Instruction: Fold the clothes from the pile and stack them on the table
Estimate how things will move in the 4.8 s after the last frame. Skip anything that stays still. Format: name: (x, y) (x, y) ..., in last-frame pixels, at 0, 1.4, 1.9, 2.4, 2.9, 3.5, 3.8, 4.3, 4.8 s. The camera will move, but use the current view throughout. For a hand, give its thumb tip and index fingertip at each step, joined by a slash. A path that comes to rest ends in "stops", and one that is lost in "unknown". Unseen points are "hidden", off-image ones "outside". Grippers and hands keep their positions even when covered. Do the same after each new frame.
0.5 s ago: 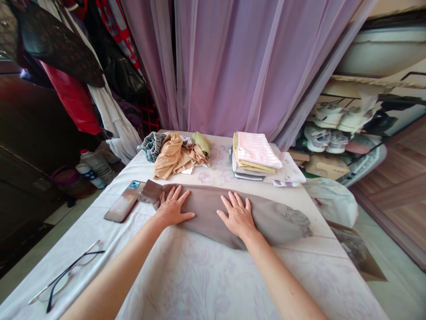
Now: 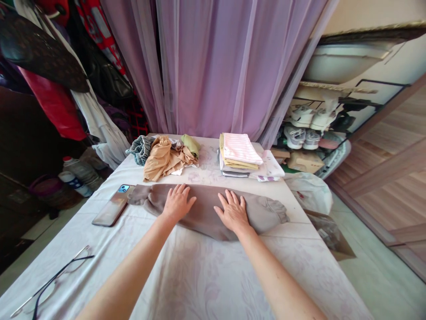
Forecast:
right hand: (215, 206)/(218, 194) (269, 218)/(264, 216) (272, 227)/(268, 224) (269, 205)/(269, 201) (245, 228)/(241, 222) (221, 231)/(213, 222) (219, 228)/(213, 222) (215, 241)/(214, 239) (216, 242)/(215, 244)

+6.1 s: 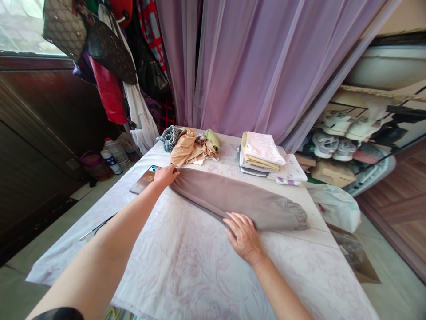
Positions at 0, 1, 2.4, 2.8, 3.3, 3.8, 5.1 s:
left hand: (178, 172)/(174, 171) (196, 195)/(196, 197) (196, 208)/(199, 210) (192, 209)/(193, 205) (194, 210)/(196, 209) (198, 211)/(203, 206) (195, 204)/(196, 204)
right hand: (228, 228)/(222, 219) (224, 217)/(220, 218) (222, 223)/(220, 224) (224, 224)/(222, 225) (230, 211)/(227, 212) (231, 182)/(231, 183) (228, 217)/(225, 219)

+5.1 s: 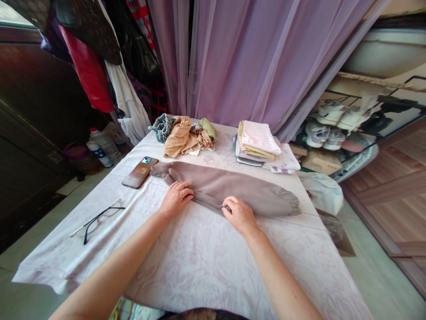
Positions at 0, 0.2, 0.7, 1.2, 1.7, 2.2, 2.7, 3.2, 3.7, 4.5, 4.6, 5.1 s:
gray-brown trousers: (221, 188) (222, 188) (221, 189) (219, 189) (221, 188) (219, 189) (221, 189) (224, 190) (223, 190) (227, 195) (224, 198) (218, 195)
left hand: (192, 195)/(193, 195) (192, 195)/(193, 196) (191, 199)/(194, 199) (189, 201)/(195, 200) (189, 201)/(194, 199) (189, 199)/(192, 198) (185, 196)/(187, 195) (167, 184)/(174, 183) (168, 181)/(169, 186) (165, 161)/(171, 165) (167, 166)/(172, 170) (189, 185)/(191, 176)
right hand: (225, 207)/(222, 209) (226, 207)/(222, 209) (223, 184)/(221, 184) (219, 168)/(218, 170) (208, 188)/(204, 180) (224, 194)/(220, 194) (224, 215)/(223, 219) (231, 215)/(226, 215) (271, 216)/(260, 204) (281, 190)/(274, 190) (273, 190)/(269, 190) (226, 193)/(223, 182)

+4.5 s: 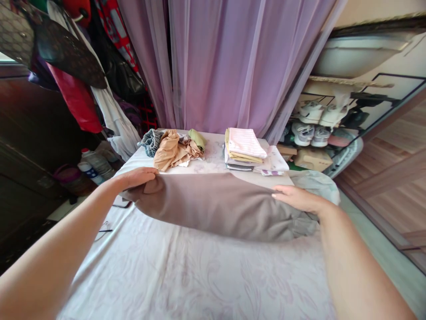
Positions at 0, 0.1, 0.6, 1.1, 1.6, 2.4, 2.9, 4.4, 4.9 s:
left hand: (153, 177)/(159, 180) (156, 181)/(162, 185) (180, 198)/(182, 188) (178, 197)/(181, 190) (189, 209)/(189, 199) (190, 211)/(189, 200) (191, 213)/(190, 200) (134, 198)/(136, 200) (139, 197)/(144, 189)
right hand: (270, 194)/(264, 195) (264, 195)/(260, 195) (217, 202)/(214, 192) (222, 207)/(220, 200) (277, 211)/(277, 216) (268, 215)/(271, 204) (239, 221)/(240, 209) stops

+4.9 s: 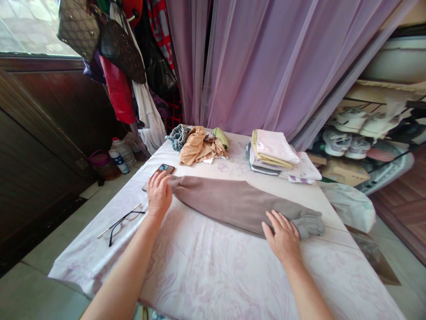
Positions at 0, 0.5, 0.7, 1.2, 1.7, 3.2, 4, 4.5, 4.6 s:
left hand: (169, 185)/(173, 178) (196, 192)/(194, 180) (196, 192)/(193, 180) (215, 203)/(213, 192) (212, 203)/(213, 193) (204, 208)/(207, 206) (202, 208)/(200, 191) stops
right hand: (265, 223)/(266, 213) (265, 223)/(266, 213) (265, 222)/(266, 213) (265, 222)/(265, 213) (265, 218)/(262, 209) (204, 178)/(205, 178) (195, 175)/(196, 176) (224, 182)/(224, 183) (229, 181)/(229, 183)

